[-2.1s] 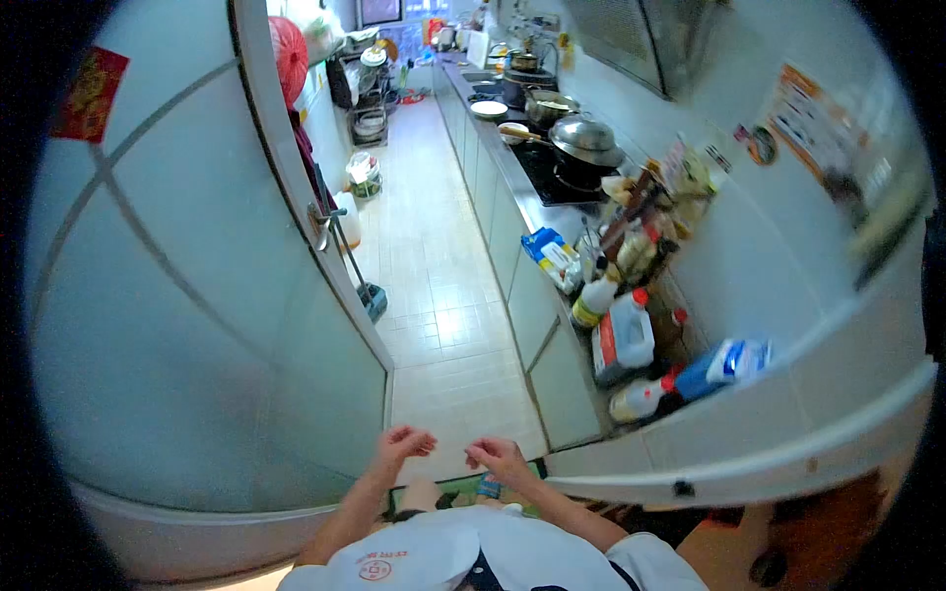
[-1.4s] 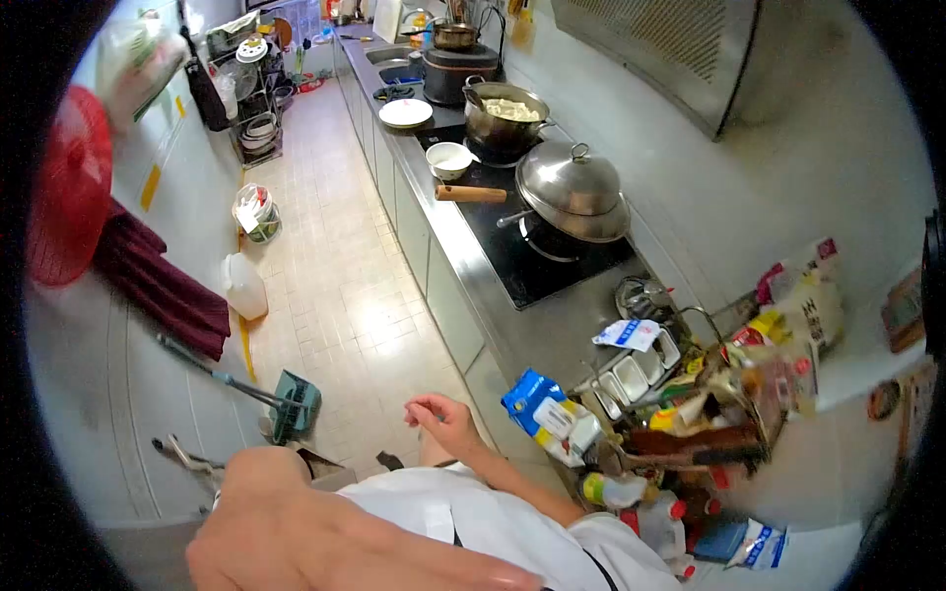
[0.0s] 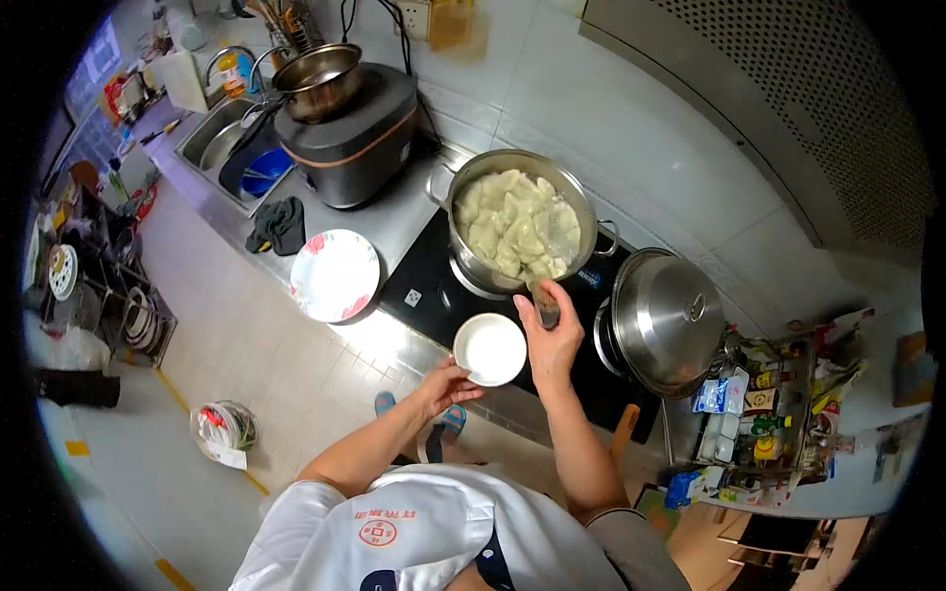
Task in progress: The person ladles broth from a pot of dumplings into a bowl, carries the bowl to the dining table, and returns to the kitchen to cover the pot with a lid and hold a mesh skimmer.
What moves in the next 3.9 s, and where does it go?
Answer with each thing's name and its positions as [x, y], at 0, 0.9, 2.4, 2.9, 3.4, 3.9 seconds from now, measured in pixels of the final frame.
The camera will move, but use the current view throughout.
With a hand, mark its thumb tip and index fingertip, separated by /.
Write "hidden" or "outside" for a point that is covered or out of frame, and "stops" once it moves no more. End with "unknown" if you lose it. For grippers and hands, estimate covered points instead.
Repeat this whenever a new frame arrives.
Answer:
small white bowl: [489, 349] [422, 313] [460, 240] [474, 236] stops
steel ladle with wooden handle: [535, 278] [556, 223] [573, 245] [587, 268] [523, 284] [574, 234]
left hand: [469, 372]/[471, 358] [374, 310]/[395, 305] [412, 239]/[427, 254] [432, 246]/[443, 252] [432, 250]/[444, 256] [427, 251]/[437, 259]
right hand: [524, 297]/[548, 283] [557, 273]/[568, 246] [611, 282]/[615, 271] [662, 312]/[669, 294] [551, 370]/[567, 339] [572, 313]/[588, 286]

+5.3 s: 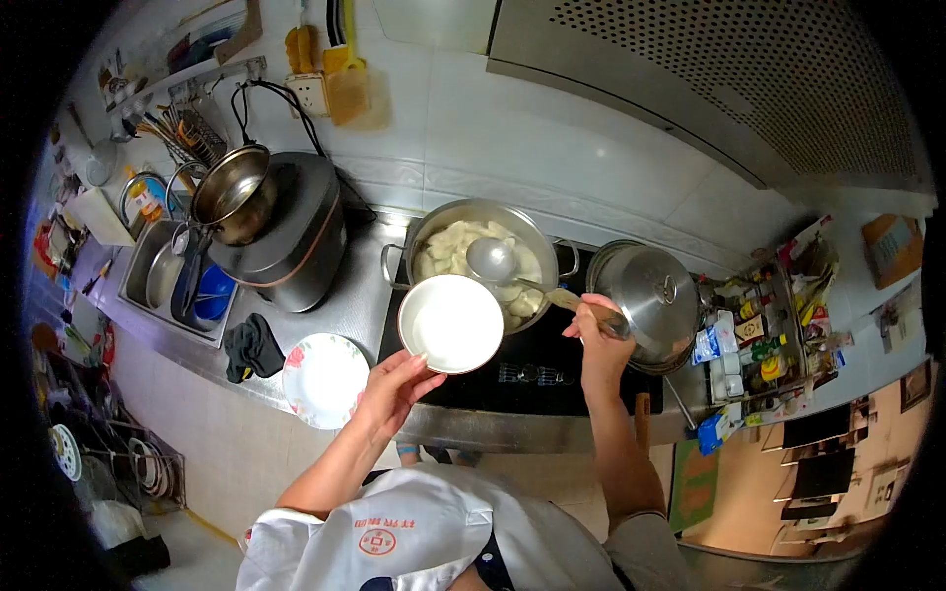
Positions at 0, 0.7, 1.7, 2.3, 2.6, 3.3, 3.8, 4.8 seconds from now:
small white bowl: [451, 324] [450, 322] [451, 322] [451, 322] [451, 323] [450, 321] [451, 323] [427, 365]
steel ladle with wooden handle: [542, 290] [553, 334] [550, 292] [550, 295] [552, 297] [573, 301] [542, 341] [515, 293]
left hand: [420, 358]/[429, 350] [422, 353]/[433, 351] [423, 353]/[432, 353] [422, 353]/[432, 353] [422, 354]/[432, 354] [423, 352]/[433, 351] [423, 353]/[433, 351] [396, 399]/[404, 394]
right hand: [584, 308]/[585, 298] [636, 370]/[640, 351] [571, 311]/[578, 302] [578, 300]/[581, 293] [583, 301]/[584, 294] [657, 333]/[659, 317] [592, 430]/[595, 414] [543, 296]/[545, 288]

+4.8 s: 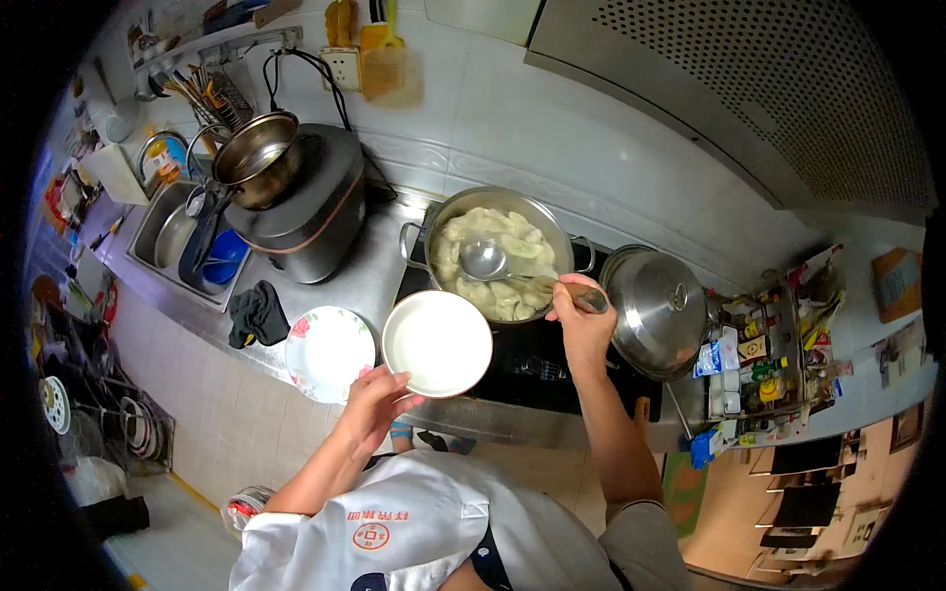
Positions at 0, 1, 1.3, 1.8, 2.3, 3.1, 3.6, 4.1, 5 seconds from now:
small white bowl: [438, 344] [448, 317] [459, 308] [461, 309] [447, 317] [403, 362] [418, 374] [412, 379] [362, 370]
steel ladle with wooden handle: [532, 281] [546, 270] [579, 275] [573, 332] [576, 295] [522, 269] [526, 320] [518, 277] [472, 325]
left hand: [403, 375]/[411, 371] [413, 344]/[422, 348] [426, 334]/[434, 339] [429, 334]/[437, 339] [413, 347]/[421, 349] [364, 389]/[378, 375] [379, 392]/[392, 383] [372, 396]/[385, 385] [318, 392]/[340, 376]
right hand: [560, 287]/[562, 279] [590, 296]/[593, 281] [661, 310]/[661, 293] [631, 416]/[639, 404] [625, 369]/[639, 347] [541, 301]/[547, 287] [578, 335]/[580, 326] [525, 320]/[530, 302] [526, 399]/[535, 382]

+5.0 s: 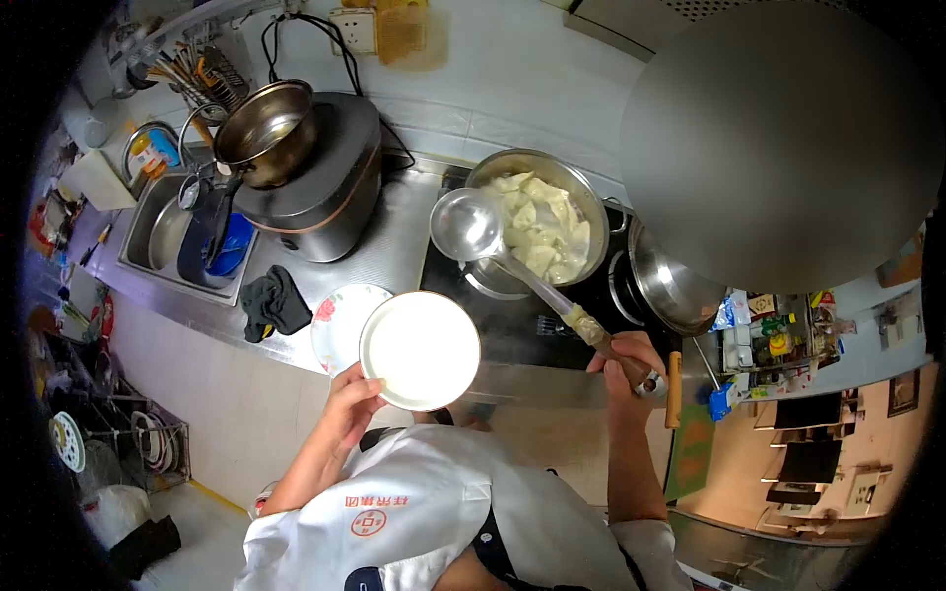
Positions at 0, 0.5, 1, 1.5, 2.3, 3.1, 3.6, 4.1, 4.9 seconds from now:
small white bowl: [420, 350] [496, 379] [726, 464] [779, 469] [810, 452] [834, 446] [842, 447] [848, 436] [847, 420]
steel ladle with wooden handle: [547, 293] [611, 370] [775, 499] [804, 494] [833, 470] [845, 464] [850, 464] [855, 454] [855, 441]
left hand: [377, 382]/[392, 360] [458, 421]/[460, 383] [720, 476]/[705, 461] [776, 464]/[767, 467] [810, 445]/[805, 448] [834, 439]/[832, 442] [842, 442]/[840, 444] [848, 432]/[846, 434] [846, 418]/[845, 419]
right hand: [607, 362]/[616, 344] [680, 452]/[688, 439] [768, 555]/[771, 547] [793, 527]/[794, 528] [827, 487]/[827, 488] [843, 477]/[842, 479] [849, 478]/[848, 479] [856, 466]/[855, 467] [857, 451]/[856, 451]

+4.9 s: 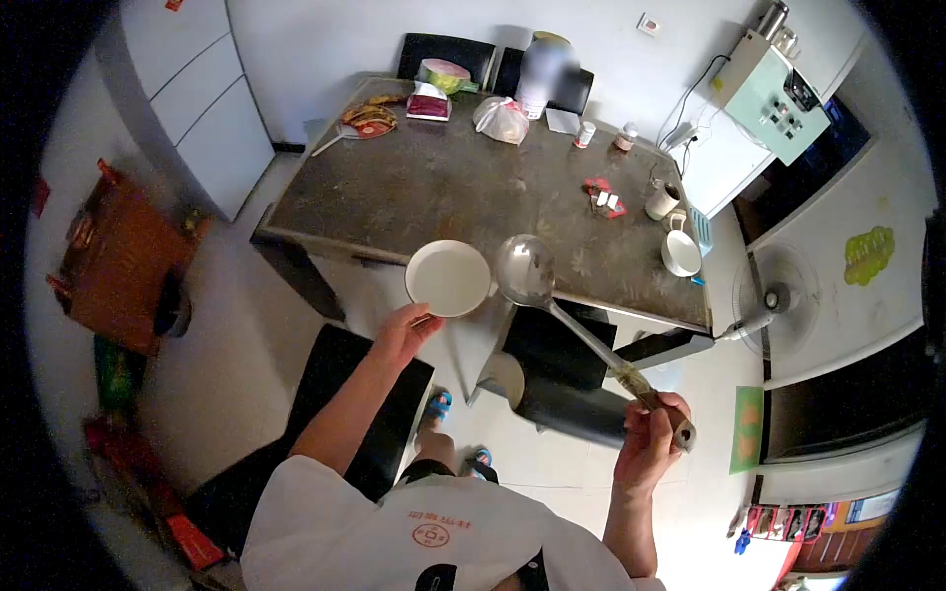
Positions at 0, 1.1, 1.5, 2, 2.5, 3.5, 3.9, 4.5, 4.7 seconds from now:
small white bowl: [448, 278] [443, 213] [492, 232] hidden hidden hidden hidden hidden hidden
steel ladle with wooden handle: [591, 343] [594, 258] [717, 498] hidden hidden hidden hidden hidden hidden
left hand: [421, 308]/[429, 305] [424, 229]/[428, 228] [499, 245]/[504, 254] outside unknown
right hand: [661, 414]/[664, 397] [630, 313]/[637, 304] [704, 572]/[715, 563] unknown

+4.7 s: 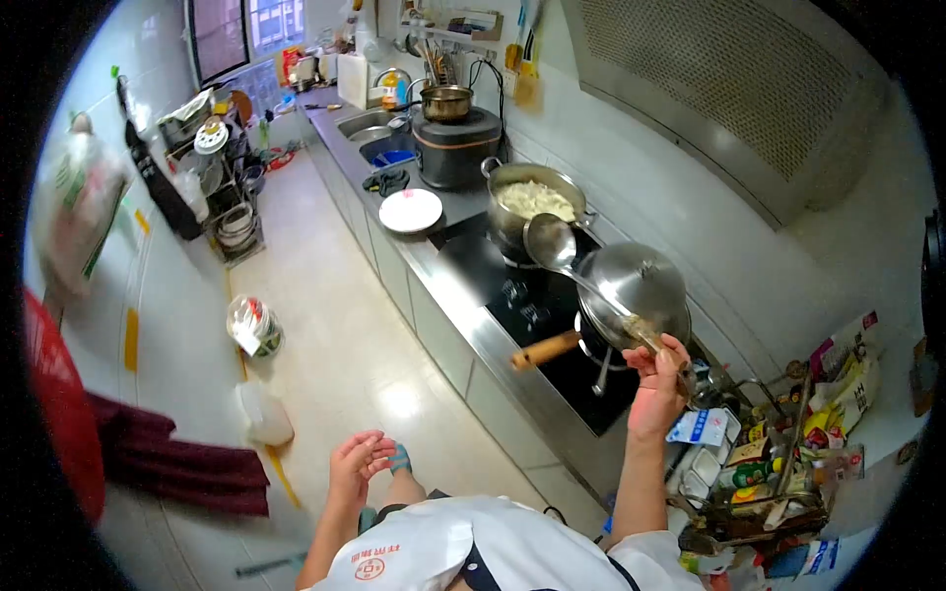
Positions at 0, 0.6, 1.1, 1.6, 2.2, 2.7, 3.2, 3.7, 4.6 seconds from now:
steel ladle with wooden handle: [603, 300] [525, 185] [514, 165] [548, 184] [505, 180] [542, 180] [518, 187] [527, 171] [520, 170]
left hand: [374, 443]/[384, 439] [386, 245]/[395, 248] [408, 192]/[415, 198] [416, 169]/[422, 176] [423, 180]/[430, 186] [426, 180]/[430, 188] [431, 184]/[436, 193] [431, 186]/[437, 194] [489, 187]/[496, 196]
right hand: [663, 355]/[662, 338] [541, 208]/[543, 197] [519, 185]/[522, 173] [557, 189]/[564, 189] [511, 193]/[517, 188] [541, 193]/[549, 186] [543, 186]/[543, 195] [522, 190]/[529, 181] [483, 196]/[497, 185]

